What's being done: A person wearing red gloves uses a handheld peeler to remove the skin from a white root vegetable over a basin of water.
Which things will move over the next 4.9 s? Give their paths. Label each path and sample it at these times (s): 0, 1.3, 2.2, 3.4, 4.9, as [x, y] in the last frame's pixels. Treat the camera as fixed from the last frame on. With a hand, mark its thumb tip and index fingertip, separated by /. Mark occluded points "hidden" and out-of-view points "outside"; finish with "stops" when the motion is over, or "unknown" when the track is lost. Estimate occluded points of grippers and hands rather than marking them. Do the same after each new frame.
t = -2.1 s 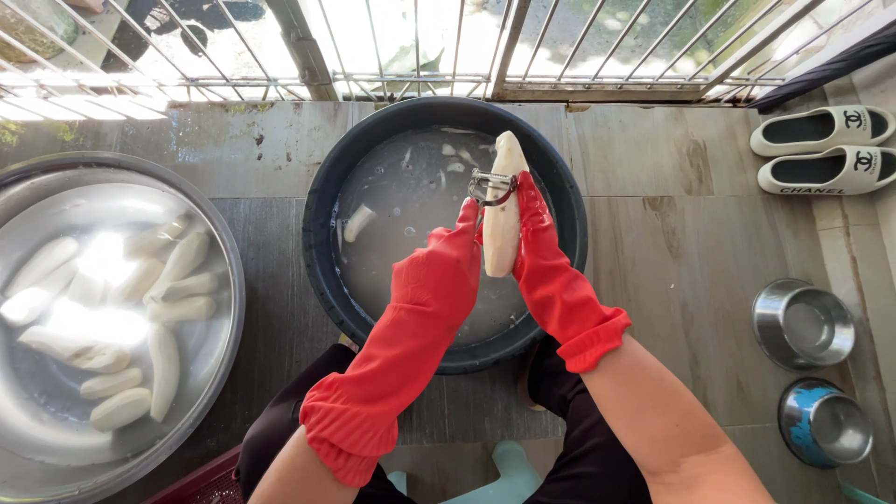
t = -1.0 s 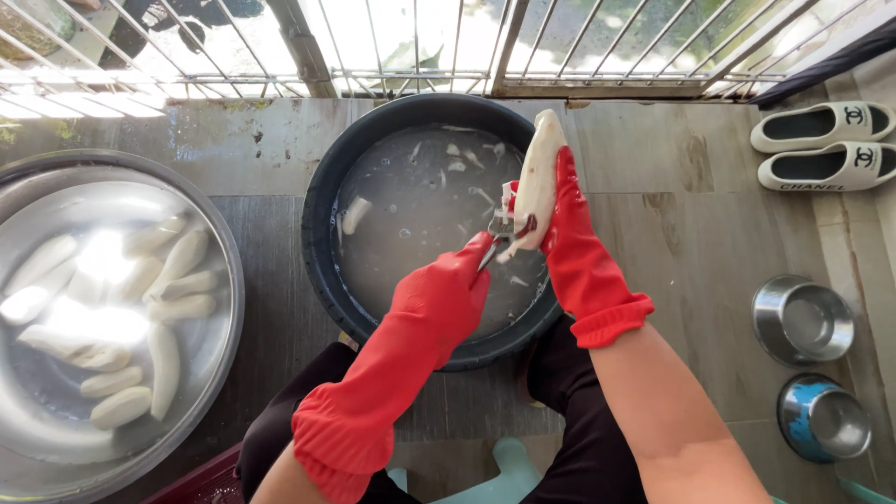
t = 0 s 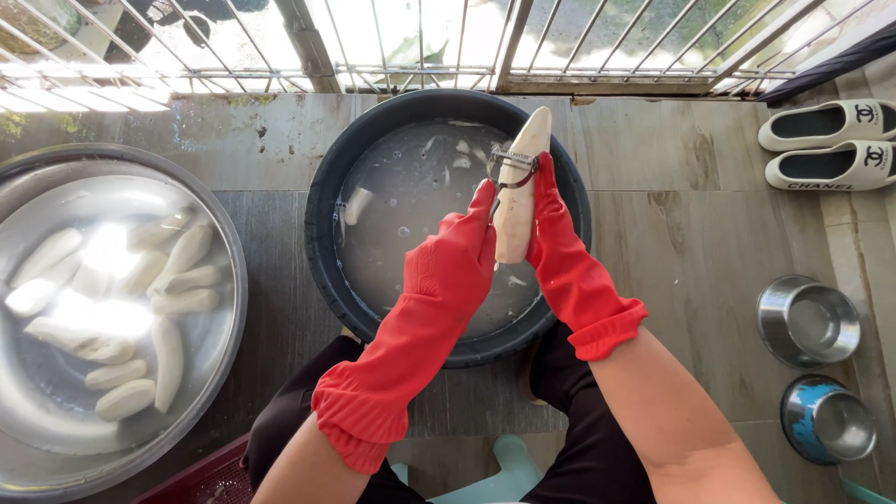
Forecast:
left hand: [486, 234]/[484, 188] [476, 241]/[471, 216] [477, 230]/[474, 186] [490, 238]/[487, 194] [477, 237]/[475, 190]
right hand: [528, 195]/[513, 168] [521, 155]/[508, 158] [543, 182]/[520, 175] [533, 183]/[518, 179] [563, 157]/[523, 156]

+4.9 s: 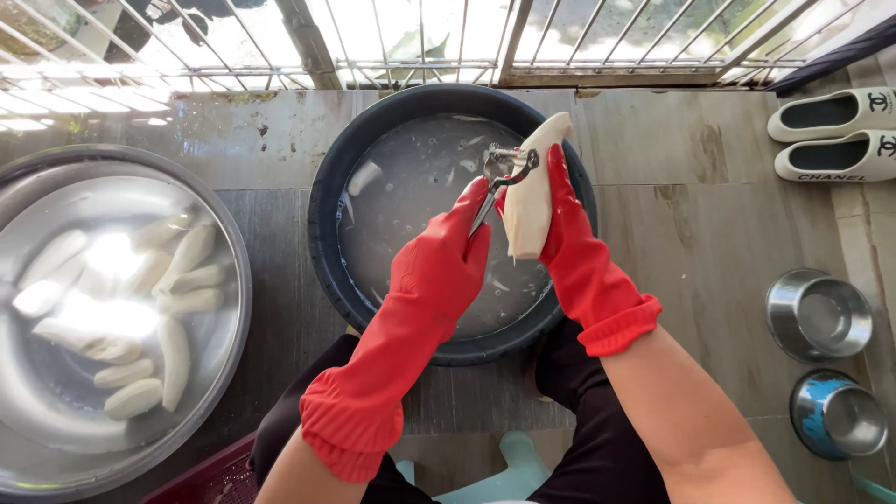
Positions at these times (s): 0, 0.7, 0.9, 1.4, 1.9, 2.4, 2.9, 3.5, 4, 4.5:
white root vegetable: [531, 186] [529, 180] [535, 176] [531, 182] [533, 178] [530, 175] [554, 167] [588, 162] [580, 152] [579, 162]
metal Y-shaped peeler: [497, 182] [501, 186] [503, 202] [506, 195] [512, 188] [506, 184] [527, 209] [534, 221] [526, 208] [544, 223]
left hand: [483, 232]/[480, 184] [489, 234]/[485, 196] [494, 250]/[488, 212] [490, 242]/[491, 193] [495, 234]/[495, 187] [492, 234]/[490, 193] [504, 258]/[509, 215] [511, 272]/[519, 229] [508, 244]/[513, 204] [519, 263]/[523, 235]
right hand: [569, 148]/[528, 148] [548, 151]/[520, 152] [548, 140]/[522, 141] [550, 148]/[521, 149] [547, 152]/[518, 158] [554, 150]/[530, 157] [569, 152]/[545, 152] [626, 136]/[571, 150] [611, 133]/[567, 131] [609, 154]/[576, 142]

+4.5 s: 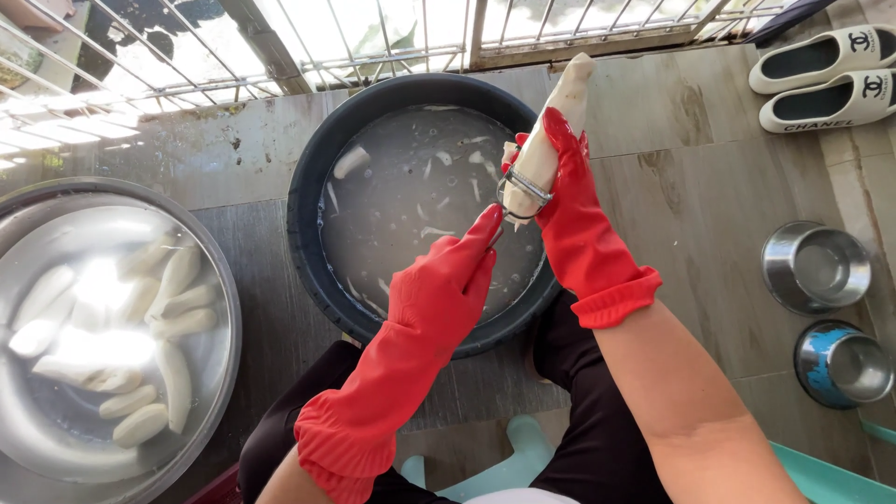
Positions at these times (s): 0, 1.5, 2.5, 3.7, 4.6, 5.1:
white root vegetable: [543, 141] [493, 288] [482, 269] [484, 275] [477, 256] [487, 249]
metal Y-shaped peeler: [508, 210] [376, 219] [410, 229] [426, 240] [413, 227] [366, 205]
left hand: [487, 254]/[489, 225] [373, 170]/[349, 212] [409, 188]/[387, 214] [421, 188]/[397, 210] [402, 182]/[382, 209] [345, 175]/[337, 200]
right hand: [571, 131]/[539, 121] [488, 301]/[463, 248] [480, 291]/[466, 233] [493, 285]/[476, 228] [479, 298]/[494, 229] [476, 289]/[499, 222]

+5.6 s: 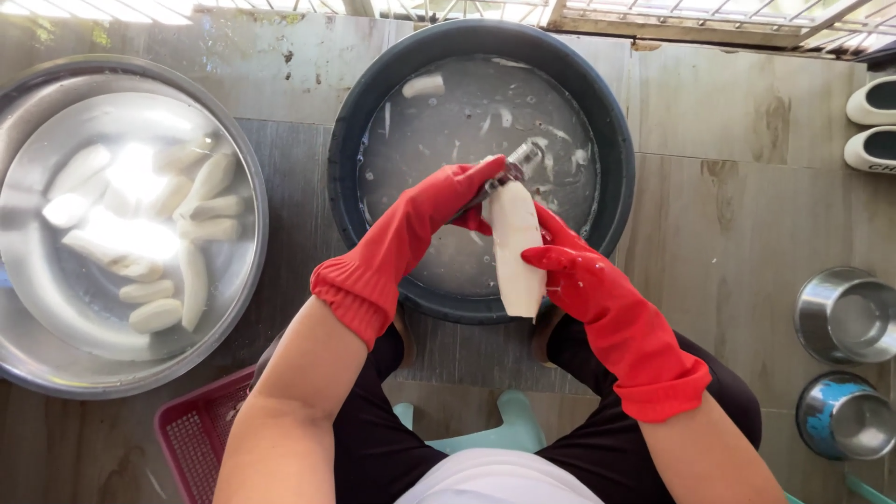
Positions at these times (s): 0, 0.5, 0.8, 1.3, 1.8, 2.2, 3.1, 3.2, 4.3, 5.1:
white root vegetable: [517, 246] [531, 227] [534, 240] [525, 238] [534, 236] [524, 234] [520, 238] [525, 233] [535, 198] [586, 171]
metal Y-shaped peeler: [510, 171] [514, 166] [506, 226] [478, 192] [486, 191] [473, 181] [471, 198] [448, 172] [433, 141] [566, 171]
left hand: [506, 159]/[503, 185] [505, 140]/[501, 160] [508, 162]/[477, 185] [478, 130]/[444, 163] [479, 139]/[454, 161] [460, 126]/[431, 154] [468, 136]/[441, 160] [443, 118]/[417, 143] [411, 106]/[403, 142] [534, 200]/[551, 166]
right hand: [523, 251]/[522, 197] [523, 248]/[515, 207] [517, 270]/[515, 222] [511, 269]/[507, 205] [517, 280]/[519, 225] [502, 281]/[521, 204] [509, 288]/[530, 208] [510, 289]/[534, 207] [518, 257]/[544, 198] [581, 189]/[564, 162]

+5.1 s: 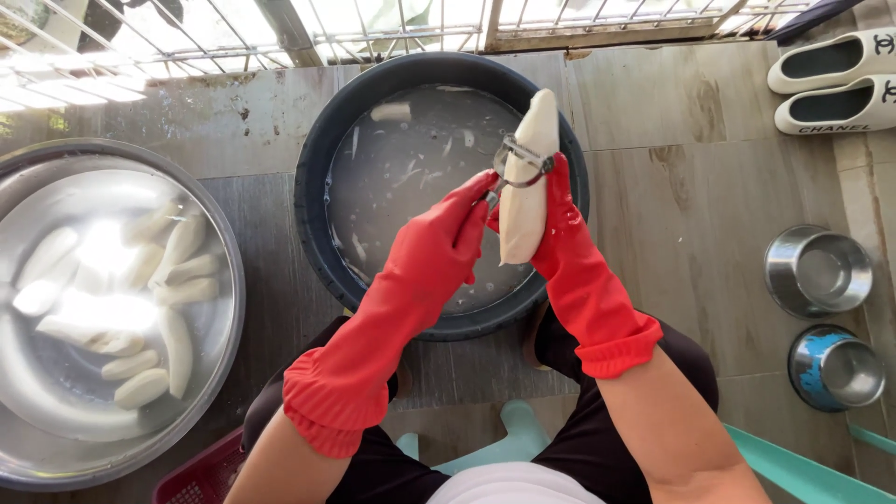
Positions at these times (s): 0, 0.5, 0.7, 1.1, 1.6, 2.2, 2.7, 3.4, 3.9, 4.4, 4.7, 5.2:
white root vegetable: [528, 178] [596, 162] [576, 156] [569, 167] [563, 165] [550, 179] [594, 163] [613, 165] [598, 156] [611, 163] [626, 172] [500, 225]
metal Y-shaped peeler: [504, 181] [502, 242] [504, 190] [526, 205] [526, 177] [520, 184] [504, 219] [533, 223] [530, 213] [528, 213] [469, 211] [427, 213]
left hand: [479, 211]/[491, 179] [486, 255]/[493, 232] [486, 218]/[495, 186] [507, 229]/[515, 195] [497, 207]/[506, 175] [498, 211]/[507, 187] [482, 239]/[494, 221] [510, 245]/[516, 216] [511, 238]/[518, 205] [497, 241]/[514, 206] [452, 232]/[462, 206] [414, 245]/[416, 220]
right hand: [526, 195]/[506, 173] [632, 147]/[584, 149] [614, 153]/[568, 154] [601, 162]/[561, 159] [596, 151]/[561, 145] [594, 154]/[565, 142] [624, 146]/[598, 130] [632, 180]/[618, 143] [614, 168]/[602, 139] [622, 133]/[608, 141] [640, 156]/[626, 153] [483, 208]/[500, 204]

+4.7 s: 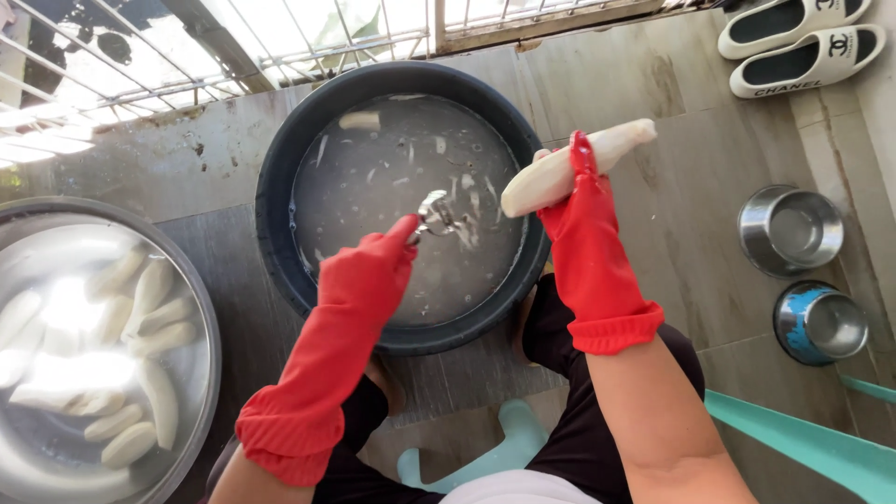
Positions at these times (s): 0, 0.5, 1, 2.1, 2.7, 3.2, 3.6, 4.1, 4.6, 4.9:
white root vegetable: [574, 165] [466, 230] [450, 258] [408, 278] [430, 287] [431, 279] [424, 263] [409, 265] [416, 270] [419, 265]
metal Y-shaped peeler: [424, 225] [389, 230] [371, 278] [367, 265] [338, 256] [369, 280] [358, 256] [379, 263] [388, 267] [344, 256]
left hand: [410, 249]/[417, 221] [380, 265]/[379, 237] [351, 294]/[360, 288] [356, 236]/[337, 262] [329, 234]/[314, 251] [361, 280]/[353, 282] [342, 244]/[328, 268] [366, 234]/[350, 256] [374, 236]/[357, 254] [335, 237]/[318, 259]
right hand: [583, 149]/[572, 146] [446, 216]/[465, 208] [439, 272]/[456, 246] [400, 277]/[395, 275] [430, 280]/[417, 295] [415, 269]/[427, 281] [423, 242]/[403, 259] [407, 245]/[395, 275] [416, 249]/[405, 282] [422, 238]/[404, 275]

